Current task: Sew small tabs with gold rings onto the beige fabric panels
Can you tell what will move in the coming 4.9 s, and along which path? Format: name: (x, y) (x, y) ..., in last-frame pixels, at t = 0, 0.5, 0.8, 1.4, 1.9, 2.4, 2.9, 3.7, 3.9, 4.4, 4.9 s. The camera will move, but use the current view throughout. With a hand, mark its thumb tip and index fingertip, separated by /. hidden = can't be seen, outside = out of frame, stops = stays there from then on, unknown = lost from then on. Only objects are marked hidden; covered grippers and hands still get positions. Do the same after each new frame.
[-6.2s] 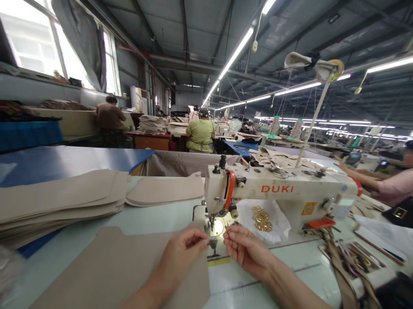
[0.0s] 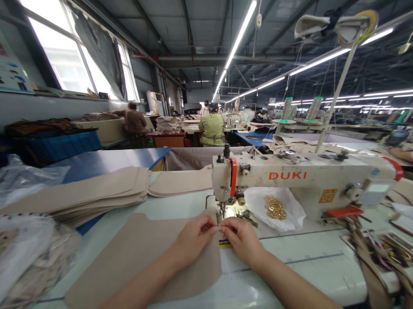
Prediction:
beige fabric panel: (147, 257) (147, 257) (147, 257) (155, 268) (156, 261) (156, 255) (156, 256) (159, 244) (162, 243) stops
small beige fabric tab: (216, 227) (208, 228) (204, 227) (213, 225) (216, 226) (215, 227) hidden hidden hidden hidden hidden
small gold ring: (219, 227) (212, 227) (207, 226) hidden hidden hidden hidden hidden hidden hidden hidden
left hand: (215, 224)/(216, 229) (205, 234)/(209, 225) (206, 234)/(209, 228) (210, 228)/(214, 234) (209, 228)/(213, 234) (211, 227)/(214, 235) (210, 228)/(214, 234) (212, 227)/(215, 234) stops
right hand: (224, 228)/(220, 234) (219, 229)/(217, 232) (215, 230)/(214, 231) (215, 227)/(215, 229) (223, 230)/(219, 233) (222, 234)/(218, 235) (230, 250)/(226, 248) (217, 250)/(218, 255) (217, 249)/(217, 254) (217, 249)/(217, 253) (218, 246)/(216, 248)

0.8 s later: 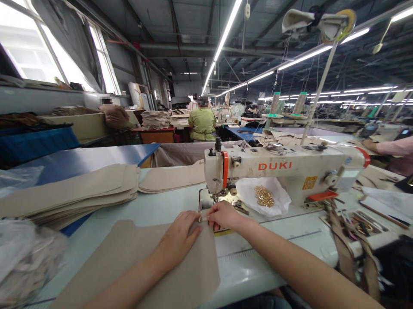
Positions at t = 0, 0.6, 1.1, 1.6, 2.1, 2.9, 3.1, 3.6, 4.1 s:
beige fabric panel: (147, 264) (152, 258) (152, 252) (152, 247) (151, 248) (154, 237) (157, 236) stops
small beige fabric tab: (197, 220) (207, 217) (209, 218) (209, 219) hidden hidden hidden hidden hidden
left hand: (200, 226)/(203, 220) (203, 220)/(208, 225) (203, 220)/(207, 225) (204, 219)/(207, 226) (204, 220)/(207, 225) (206, 219)/(209, 225) stops
right hand: (209, 221)/(208, 223) (208, 219)/(209, 221) (217, 221)/(213, 224) (215, 224)/(211, 226) (223, 238)/(220, 237) (211, 239)/(212, 243) (211, 238)/(212, 243) (211, 238)/(211, 242) (212, 236)/(210, 238)

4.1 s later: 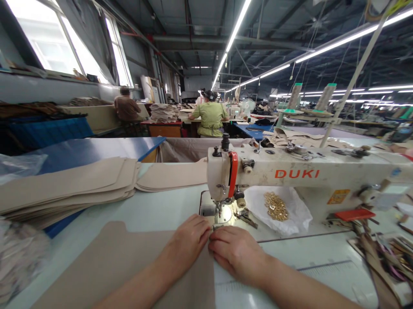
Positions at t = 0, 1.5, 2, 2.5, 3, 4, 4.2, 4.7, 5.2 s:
beige fabric panel: (136, 268) (157, 243) (158, 239) (159, 237) (159, 239) (149, 250) (150, 249) (152, 243) (154, 242)
left hand: (210, 228)/(210, 237) (217, 215)/(221, 218) (216, 213)/(221, 217) (217, 213)/(222, 217) (217, 213)/(221, 217) (214, 222)/(221, 219) (213, 223)/(222, 219) (213, 220)/(222, 217) (215, 216)/(221, 213)
right hand: (212, 253)/(209, 254) (221, 229)/(220, 229) (221, 228)/(219, 227) (220, 229)/(219, 228) (221, 228)/(219, 226) (220, 237)/(218, 235) (220, 237)/(218, 235) (218, 235)/(218, 236) (219, 233)/(218, 232)

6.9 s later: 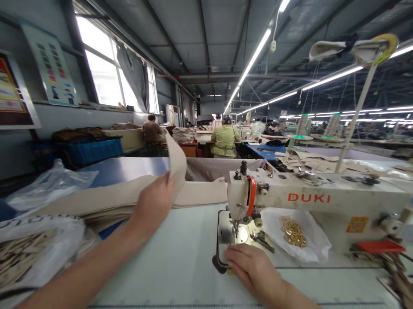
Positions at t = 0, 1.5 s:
beige fabric panel: (173, 170) (112, 194)
left hand: (171, 182)/(178, 171) (122, 186)/(126, 189)

